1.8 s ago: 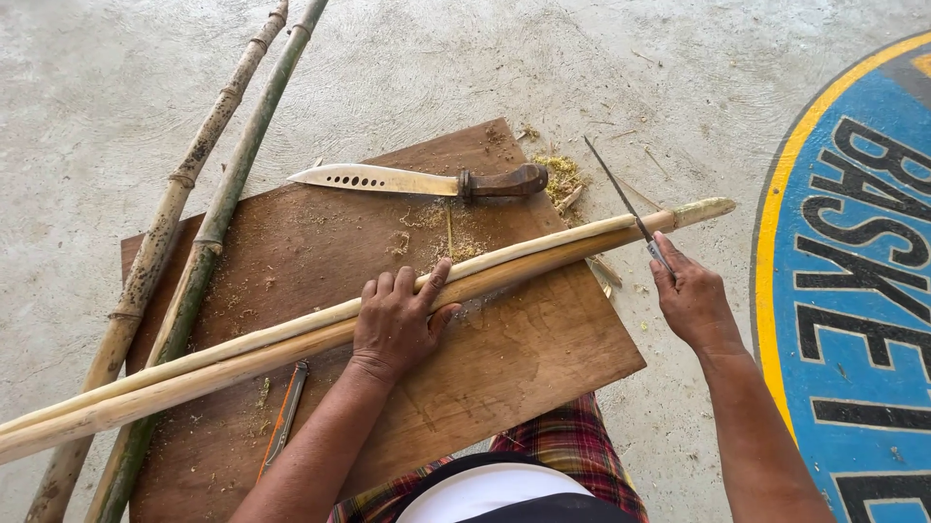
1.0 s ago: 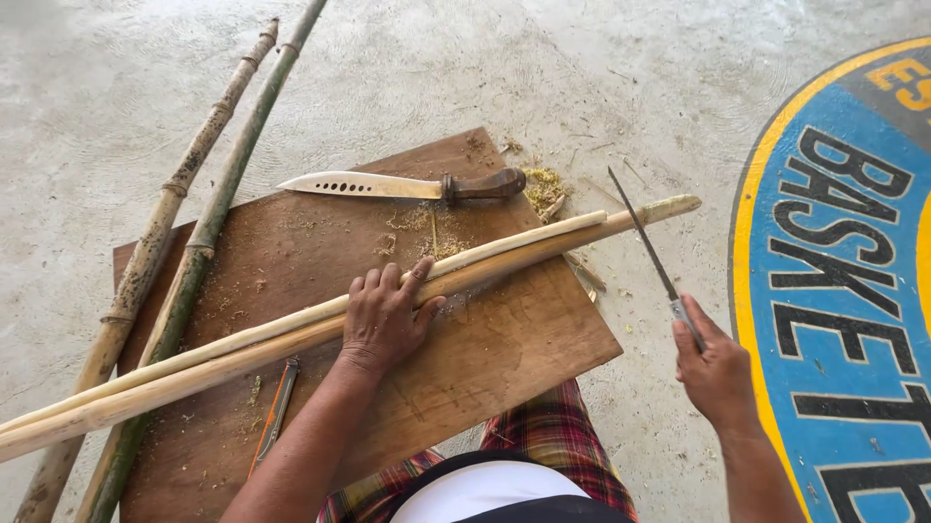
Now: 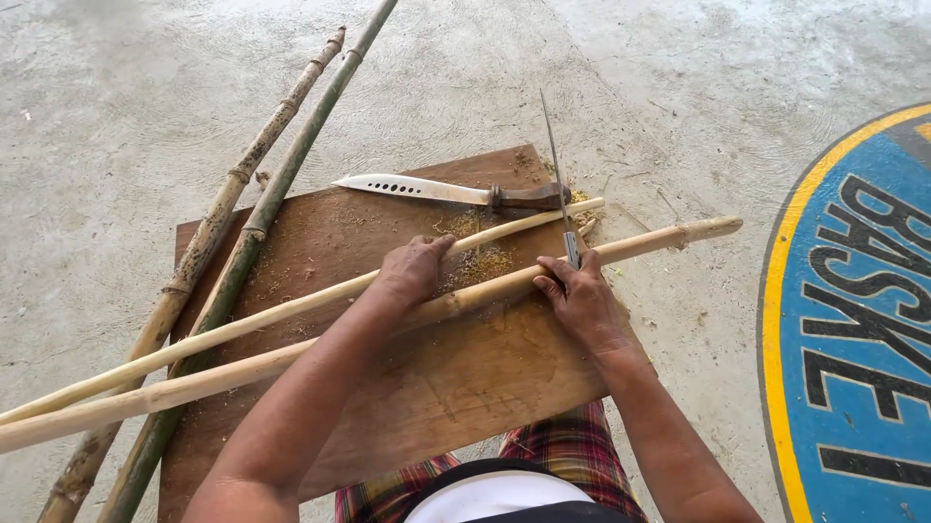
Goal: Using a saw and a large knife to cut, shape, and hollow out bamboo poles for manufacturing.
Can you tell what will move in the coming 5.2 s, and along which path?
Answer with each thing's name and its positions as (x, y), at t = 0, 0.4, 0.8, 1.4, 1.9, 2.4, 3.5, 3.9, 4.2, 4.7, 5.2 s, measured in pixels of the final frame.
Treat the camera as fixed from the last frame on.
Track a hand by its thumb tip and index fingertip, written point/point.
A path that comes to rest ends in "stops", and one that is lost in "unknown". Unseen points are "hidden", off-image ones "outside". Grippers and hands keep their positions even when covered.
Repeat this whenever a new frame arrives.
hand saw with grey handle: (561, 196) (551, 191) (549, 194) (547, 198) (565, 189) (498, 207) (491, 211) (485, 229) (578, 190) (592, 208) (593, 200)
thick peeled tan bamboo pole: (356, 333) (374, 362) (407, 365) (424, 373) (467, 375) (396, 379) (382, 379) (303, 359) (266, 313) (277, 315) (283, 323)
thin pale shaved stick: (308, 302) (337, 290) (277, 252) (276, 257) (246, 280) (252, 294) (235, 292) stops
green bamboo pole: (255, 230) (255, 230) (255, 230) (261, 208) (244, 231) (260, 234) stops
mottled brown bamboo pole: (205, 238) (205, 238) (205, 238) (203, 219) (218, 237) (236, 232) (191, 272) stops
left hand: (443, 256)/(453, 239) (430, 224)/(437, 202) (340, 176)/(342, 166) (295, 270)/(266, 207) (254, 299)/(195, 235) (275, 300)/(232, 237) (401, 403)/(404, 339) (297, 369)/(338, 326) (211, 341)/(232, 305) (257, 345)/(254, 302) (491, 281)/(471, 277)
right hand: (537, 281)/(543, 260) (527, 300)/(543, 262) (531, 302)/(545, 262) (542, 315)/(546, 267) (578, 296)/(573, 259) (510, 299)/(508, 264) (499, 316)/(501, 276) (477, 319)/(481, 269) (559, 274)/(564, 238) (566, 279)/(574, 256) (566, 283)/(576, 262)

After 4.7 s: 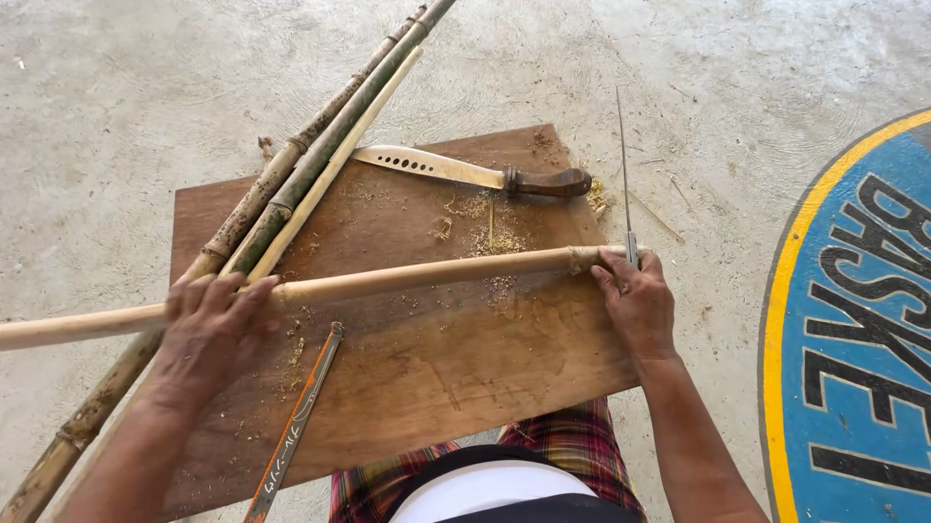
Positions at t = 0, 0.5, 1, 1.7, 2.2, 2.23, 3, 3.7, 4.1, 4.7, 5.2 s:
hand saw with grey handle: (627, 200) (628, 191) (594, 272) (572, 291) (561, 300) (561, 300) (552, 291) (558, 298) (525, 231) (570, 253) (562, 301)
thick peeled tan bamboo pole: (298, 293) (302, 301) (313, 311) (314, 294) (316, 289) (317, 289) (315, 289) (316, 287) stops
left hand: (276, 323)/(275, 279) (516, 269)/(494, 264) (523, 294)/(503, 272) (523, 241)/(506, 239) (518, 222)/(502, 234) (519, 223)/(502, 235) (521, 225)/(493, 242) (517, 212)/(493, 240) (518, 217)/(495, 241) (504, 212)/(495, 239) (515, 215)/(491, 241)
right hand: (593, 272)/(604, 248) (592, 276)/(604, 255) (612, 349)/(621, 311) (594, 370)/(599, 332) (590, 373)/(591, 337) (590, 372)/(591, 337) (573, 355)/(574, 315) (581, 370)/(582, 331) (547, 285)/(547, 253) (594, 330)/(596, 291) (586, 366)/(587, 328)

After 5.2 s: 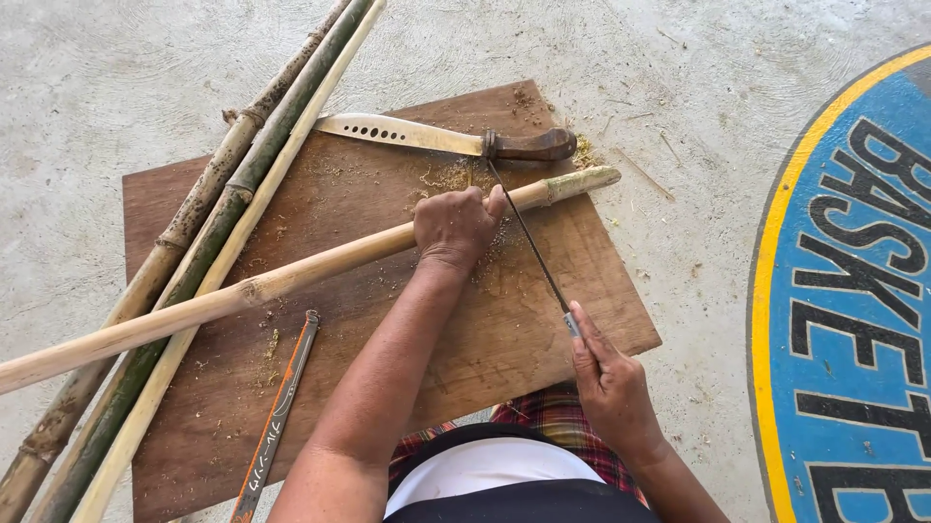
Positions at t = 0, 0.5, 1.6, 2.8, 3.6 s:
hand saw with grey handle: (550, 276) (543, 277) (534, 265) (505, 224) (443, 208)
thick peeled tan bamboo pole: (297, 275) (296, 278) (291, 275) (286, 287) (236, 289)
left hand: (499, 185)/(474, 213) (498, 187)/(474, 217) (498, 187)/(479, 221) (490, 198)/(474, 226) (425, 190)/(419, 221)
right hand: (575, 342)/(576, 303) (568, 343)/(568, 303) (552, 320)/(554, 285) (526, 274)/(525, 239) (475, 268)/(472, 232)

